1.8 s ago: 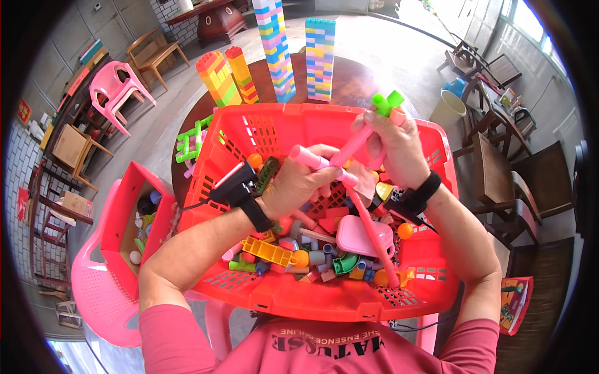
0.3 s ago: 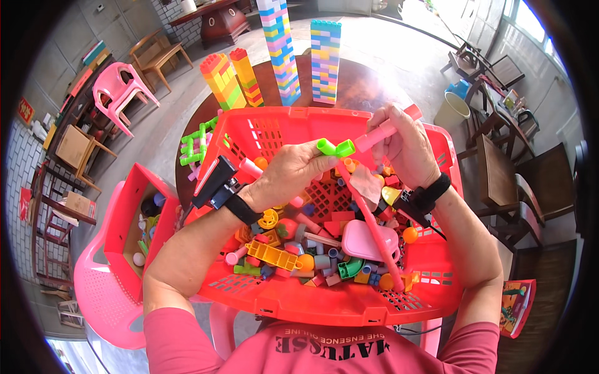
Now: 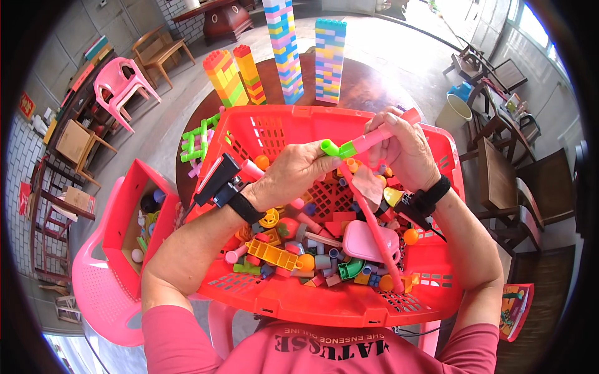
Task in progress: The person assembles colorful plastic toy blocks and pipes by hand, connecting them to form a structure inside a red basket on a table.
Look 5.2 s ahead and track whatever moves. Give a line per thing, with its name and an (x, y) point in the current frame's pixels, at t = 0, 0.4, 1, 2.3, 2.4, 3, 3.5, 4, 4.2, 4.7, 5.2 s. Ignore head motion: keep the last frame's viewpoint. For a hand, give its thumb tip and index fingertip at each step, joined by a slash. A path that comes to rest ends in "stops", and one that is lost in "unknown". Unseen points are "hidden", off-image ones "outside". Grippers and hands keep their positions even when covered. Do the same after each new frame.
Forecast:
pink cross-shaped pipe assembly with green connector: (304, 166) (304, 168) (305, 123) (293, 169) (293, 169) (298, 167) (306, 175) (312, 178) (306, 172) (279, 159) (292, 142)
medium pink pipe: (384, 132) (383, 133) (374, 138) (356, 142) (356, 143) (355, 151) (354, 159) (359, 155) (354, 148) (314, 107) (319, 92)
left hand: (342, 159)/(339, 163) (341, 159)/(338, 160) (317, 123)/(313, 97) (320, 118)/(311, 108) (321, 121)/(312, 110) (326, 144)/(326, 136) (338, 143)/(335, 144) (347, 144)/(337, 141) (348, 136)/(338, 135) (289, 94)/(292, 101) (292, 90)/(302, 97)
right hand: (390, 113)/(373, 128) (383, 118)/(370, 129) (376, 158)/(363, 137) (362, 159)/(357, 144) (362, 160)/(357, 144) (358, 162)/(354, 151) (354, 168)/(355, 160) (357, 167)/(367, 165) (352, 154)/(357, 153) (362, 196)/(358, 195) (366, 201)/(361, 196)

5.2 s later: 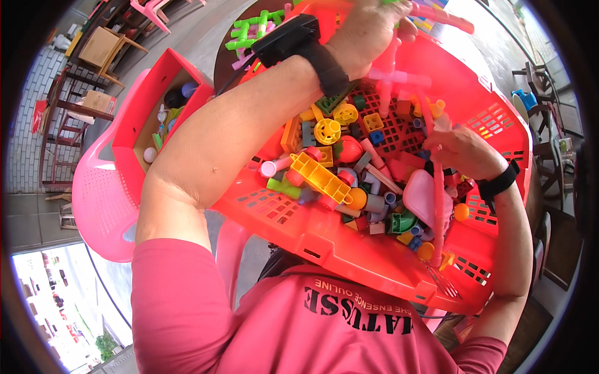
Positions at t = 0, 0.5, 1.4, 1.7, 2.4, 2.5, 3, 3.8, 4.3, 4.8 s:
pink cross-shaped pipe assembly with green connector: (389, 54) (396, 64) (407, 74) (403, 71) (398, 66) (396, 64) (389, 57) (388, 63) (390, 69) (396, 77)
medium pink pipe: (440, 17) hidden hidden hidden (424, 8) (423, 10) (442, 36) (449, 65) (453, 75) (455, 84)
short pink pipe piece: (372, 152) (372, 152) hidden hidden hidden hidden (494, 65) (489, 89) (492, 102) (493, 115)
left hand: (410, 0)/(416, 13) (414, 42)/(415, 38) (420, 47)/(419, 37) (417, 49)/(420, 28) (412, 46)/(410, 47) (416, 42)/(413, 37) (407, 22)/(416, 17) (426, 39)/(422, 38) (429, 50)/(424, 49) (443, 65)/(437, 60)
right hand: (438, 155)/(433, 147) (435, 150)/(427, 136) (406, 155)/(397, 135) (409, 156)/(401, 140) (384, 178)/(383, 170) (387, 170)/(390, 161) (503, 78)/(502, 70) (482, 88)/(490, 88) (492, 88)/(486, 93) (509, 80)/(478, 80)

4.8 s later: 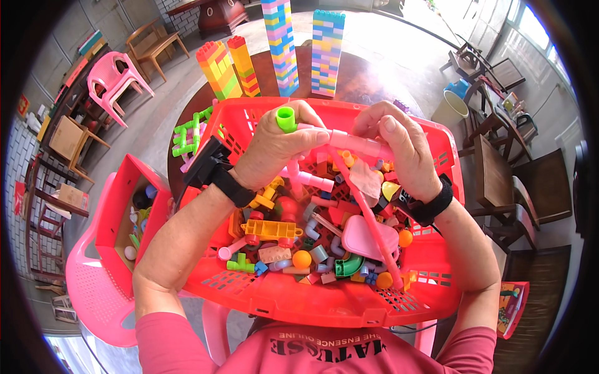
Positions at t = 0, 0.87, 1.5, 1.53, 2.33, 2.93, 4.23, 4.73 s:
pink cross-shaped pipe assembly with green connector: (291, 161) (270, 145) (262, 142) (261, 141) (275, 139) (261, 133) stops
medium pink pipe: (344, 141) (302, 91) (305, 92) (303, 92) (307, 89) (276, 82) stops
short pink pipe piece: (384, 151) (346, 79) (349, 83) (348, 82) (347, 81) (296, 78) stops
long pink pipe: (369, 217) (369, 217) (372, 170) (375, 169) (391, 117) (375, 123) (348, 123) (339, 118)
left hand: (325, 133)/(320, 131) (273, 85)/(274, 99) (267, 85)/(279, 97) (265, 84)/(279, 96) (285, 107)/(291, 105) (272, 119)/(261, 105) (309, 155)/(311, 144) (315, 138)/(309, 120)
right hand: (383, 115)/(362, 128) (361, 165)/(360, 158) (368, 156)/(359, 130) (370, 152)/(361, 126) (393, 99)/(378, 92) (363, 126)/(363, 112) (337, 96)/(340, 85) (327, 88)/(333, 80)

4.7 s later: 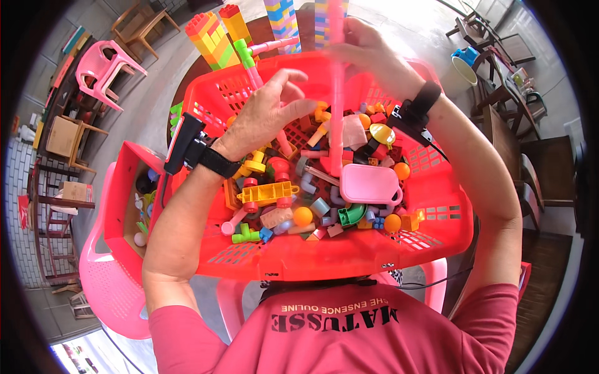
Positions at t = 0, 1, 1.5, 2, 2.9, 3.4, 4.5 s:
pink cross-shaped pipe assembly with green connector: (259, 86) (259, 86) (259, 86) (259, 86) (259, 86) (261, 94) (298, 125)
medium pink pipe: (269, 46) (269, 46) (269, 46) (269, 46) (269, 46) (268, 46) (364, 86)
short pink pipe piece: (291, 41) (291, 41) (291, 41) (291, 41) (291, 41) (290, 41) (401, 97)
long pink pipe: (337, 79) (222, 110) (226, 124) (215, 108) (229, 150) (207, 160) (207, 160)
yellow wheel piece with stem: (321, 129) (321, 129) (328, 130) (348, 86) (354, 72) (349, 77) (396, 14)
crumpled pale pink tissue: (352, 132) (350, 128) (301, 186) stops
left hand: (313, 101)/(306, 82) (246, 84)/(253, 78) (240, 78)/(261, 84) (242, 81)/(250, 81) (224, 87)/(214, 67) (255, 78)/(243, 72) (318, 104)/(315, 82)
right hand: (323, 48)/(329, 40) (361, 117)/(363, 115) (347, 138)/(327, 126) (355, 95)/(350, 77) (354, 85)/(352, 67) (354, 87)/(341, 67) (396, 37)/(397, 9)

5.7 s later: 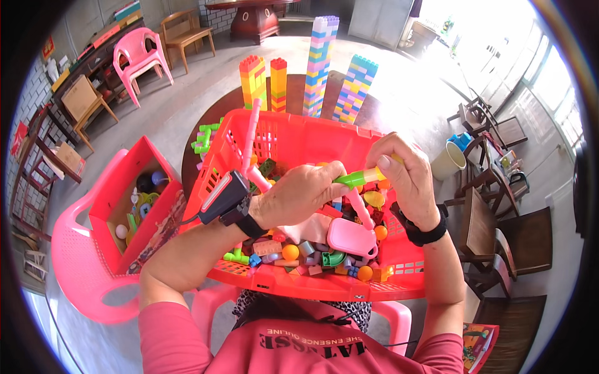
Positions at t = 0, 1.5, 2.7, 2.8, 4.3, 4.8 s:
pink cross-shaped pipe assembly with green connector: (328, 187) (289, 140) (290, 148) (291, 150) (273, 146) (261, 139)
medium pink pipe: (358, 204) (319, 105) (318, 105) (321, 107) (288, 99) (277, 99)
short pink pipe piece: (368, 223) (349, 103) (347, 101) (351, 103) (306, 93) (304, 93)
yellow wheel piece with stem: (382, 171) (289, 77) (287, 79) (289, 79) (263, 75) (244, 80)
red and black building block: hidden hidden hidden hidden (355, 189) (349, 171)
left hand: (350, 190)/(336, 180) (292, 127)/(292, 120) (292, 132)/(291, 121) (294, 133)/(293, 123) (276, 130)/(271, 117) (259, 131)/(245, 106)
right hand: (380, 155)/(377, 163) (364, 149)/(367, 137) (365, 192)/(365, 183) (368, 192)/(367, 183) (356, 204)/(352, 187) (353, 184)/(344, 163)

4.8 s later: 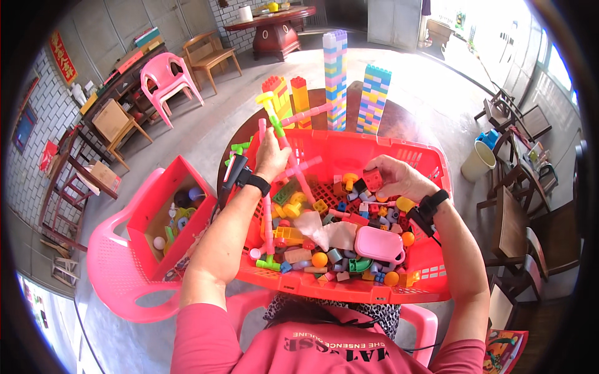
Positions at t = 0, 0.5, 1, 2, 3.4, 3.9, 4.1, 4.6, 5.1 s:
red and black building block: (373, 180) (372, 159) (315, 75) (293, 73) stops
left hand: (287, 147)/(272, 125) (342, 165)/(342, 134) (316, 83)/(317, 68) (296, 72)/(293, 63) (294, 79)/(291, 66) (283, 76)/(269, 60) (271, 96)/(256, 81) (270, 129)/(253, 109) (283, 136)/(282, 119)
right hand: (376, 191)/(366, 172) (371, 169)/(369, 159) (367, 183)/(367, 151) (349, 226)/(339, 203) (350, 216)/(341, 195) (368, 183)/(364, 170) (383, 166)/(380, 155) (387, 178)/(385, 172) (379, 207)/(375, 201)

